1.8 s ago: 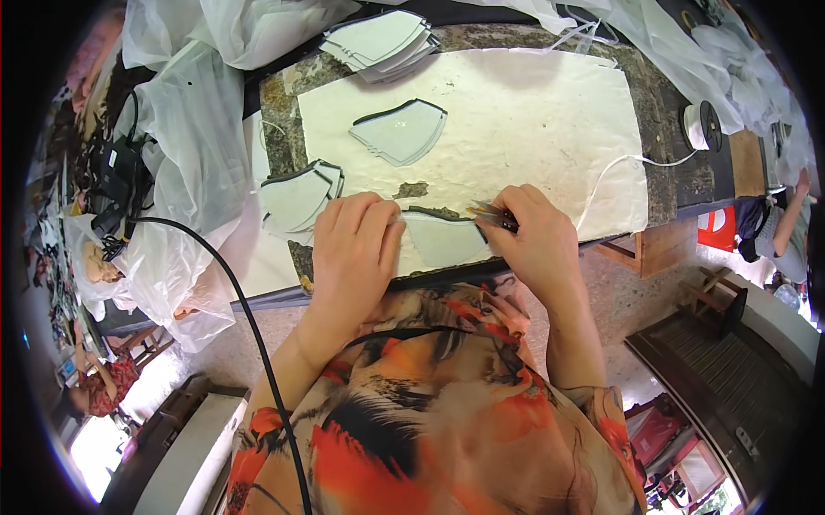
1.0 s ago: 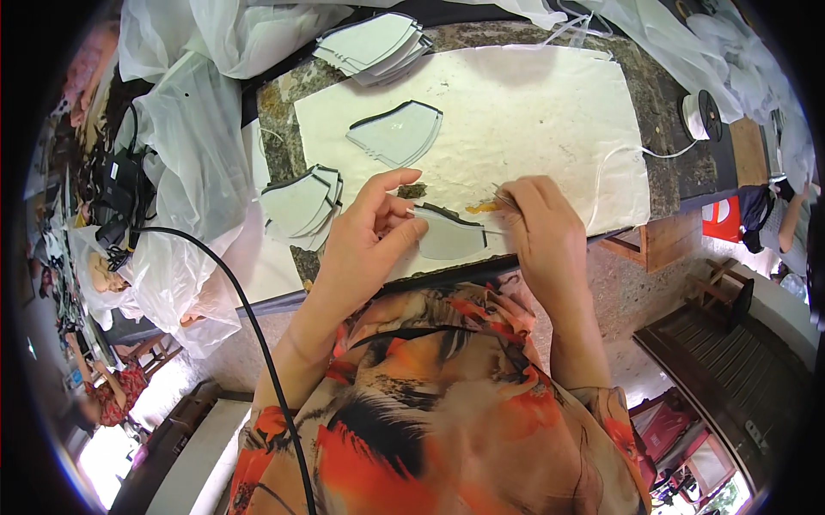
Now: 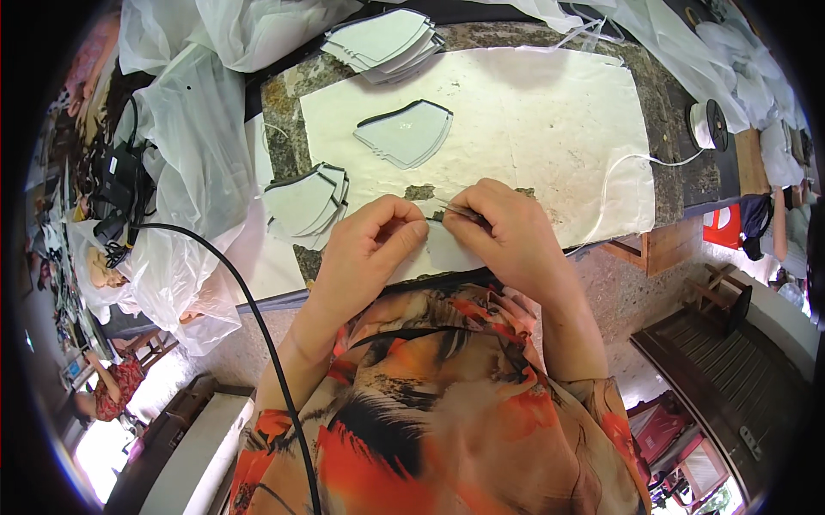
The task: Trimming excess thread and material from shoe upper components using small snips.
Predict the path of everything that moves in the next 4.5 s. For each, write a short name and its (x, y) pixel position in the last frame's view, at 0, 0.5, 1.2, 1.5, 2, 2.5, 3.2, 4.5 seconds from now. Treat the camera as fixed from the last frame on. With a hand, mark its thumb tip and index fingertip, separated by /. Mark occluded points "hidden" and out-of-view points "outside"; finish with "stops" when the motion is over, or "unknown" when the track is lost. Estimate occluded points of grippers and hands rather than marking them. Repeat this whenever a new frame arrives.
small metal thread snips: (465, 212) (457, 213) (455, 215) (456, 215) (457, 222) (451, 225) (480, 203) (511, 269)
grey shoe upper piece with black edge: (446, 247) (445, 251) (446, 252) (445, 252) (439, 249) (436, 251) (440, 246) (409, 273)
thin white tape strip: (605, 187) (606, 188) (606, 188) (607, 188) (606, 189) (606, 189) (606, 190) (622, 219)
left hand: (419, 229)/(417, 225) (421, 224)/(416, 218) (420, 221)/(414, 220) (420, 221)/(414, 222) (412, 214)/(406, 215) (416, 213)/(409, 211) (413, 227)/(403, 187) (422, 248)/(420, 249)
right hand: (454, 220)/(460, 215) (450, 222)/(454, 213) (448, 226)/(452, 213) (447, 226)/(452, 214) (442, 232)/(449, 221) (444, 234)/(450, 221) (468, 224)/(467, 200) (510, 256)/(504, 240)

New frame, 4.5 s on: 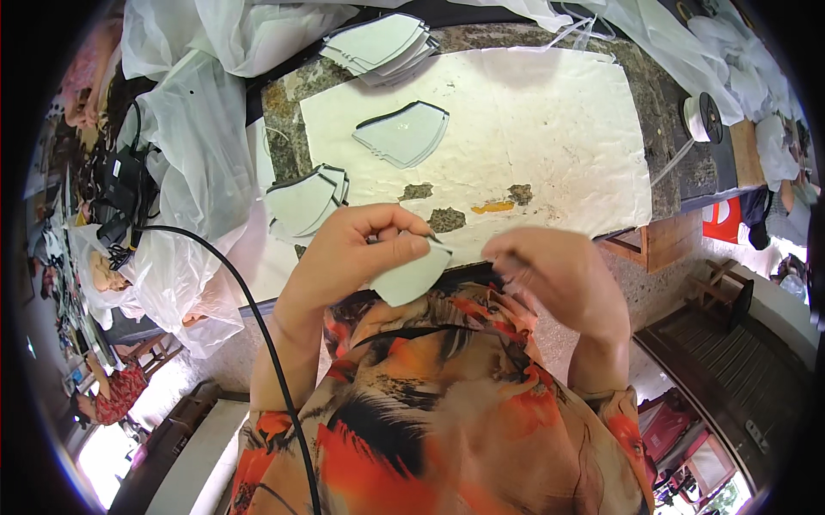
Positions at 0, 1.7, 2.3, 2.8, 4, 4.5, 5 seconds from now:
small metal thread snips: (511, 264) (416, 247) (456, 231) (414, 211) (436, 132) (459, 154) (521, 168)
grey shoe upper piece with black edge: (410, 270) (396, 287) (406, 283) (366, 261) (316, 198) (298, 206) (298, 206)
grey shoe upper piece with black edge: (404, 133) (404, 133) (404, 133) (404, 133) (397, 136) (422, 153) (435, 237)
thin white tape strip: (619, 212) (550, 189) (582, 167) (570, 170) (587, 157) (587, 157) (599, 145)
left hand: (422, 245)/(420, 246) (404, 259)/(406, 252) (414, 256)/(413, 241) (346, 248)/(334, 200) (328, 213)/(319, 188) (402, 168)/(393, 139) (424, 249)/(426, 216)
right hand: (509, 251)/(503, 236) (412, 261)/(413, 250) (419, 262)/(427, 247) (383, 233)/(390, 238) (419, 144)/(425, 103) (456, 153)/(453, 128) (503, 173)/(519, 163)

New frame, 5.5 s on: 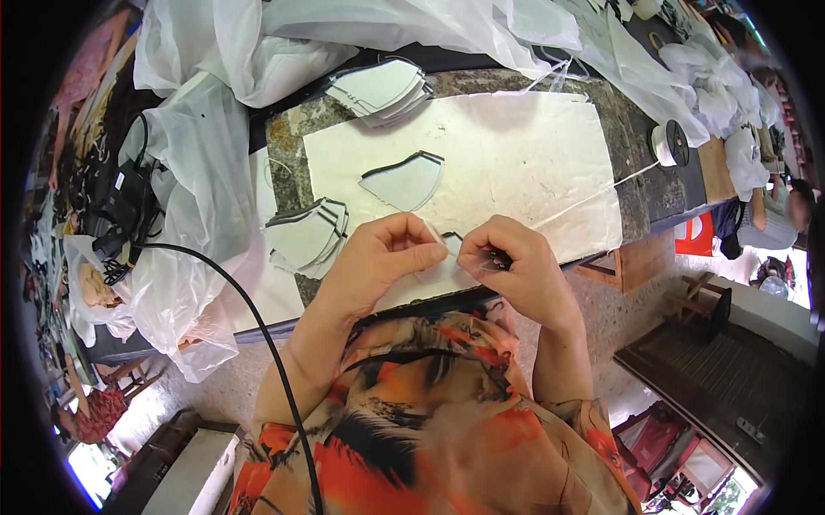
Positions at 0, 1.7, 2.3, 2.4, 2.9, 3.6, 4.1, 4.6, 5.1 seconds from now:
small metal thread snips: (496, 257) (485, 299) (479, 307) (477, 308) (475, 313) (433, 310) (425, 261) (420, 265) (437, 258)
grey shoe upper piece with black edge: (438, 267) (434, 258) (436, 265) (435, 268) (434, 275) (431, 273) (415, 282) (413, 282) (422, 281)
thin white tape strip: (567, 207) (549, 232) (548, 233) (548, 237) (549, 244) (548, 233) (537, 209) (540, 213) (544, 210)
left hand: (441, 254)/(440, 233) (426, 277)/(424, 244) (421, 286)/(424, 247) (420, 289)/(428, 255) (417, 313)/(436, 291) (404, 313)/(409, 293) (405, 312)/(412, 289) (404, 309)/(408, 288) (404, 306)/(405, 283)
right hand: (473, 270)/(472, 257) (454, 303)/(457, 296) (450, 313)/(453, 298) (450, 316)/(451, 300) (450, 320)/(449, 307) (399, 316)/(405, 310) (415, 267)/(424, 266) (412, 272)/(421, 265) (428, 262)/(440, 258)

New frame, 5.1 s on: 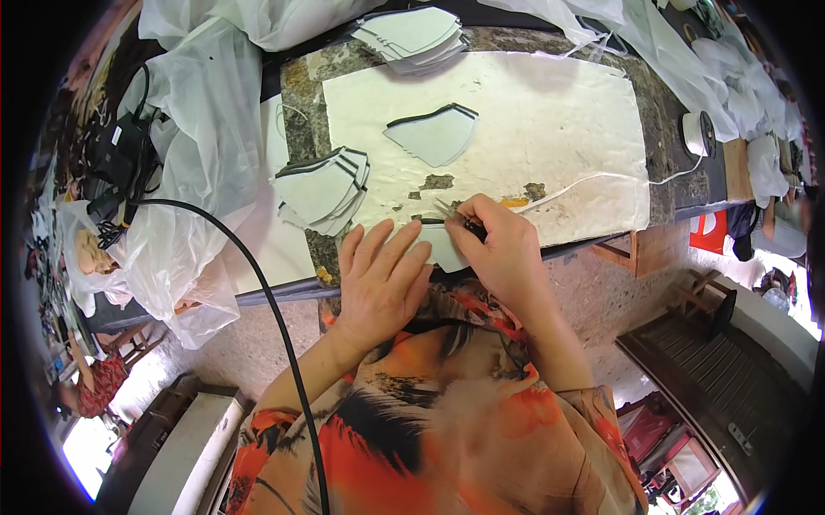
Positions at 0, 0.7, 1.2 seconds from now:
left hand: (422, 270)/(425, 246) (426, 268)/(425, 231) (432, 265)/(432, 229)

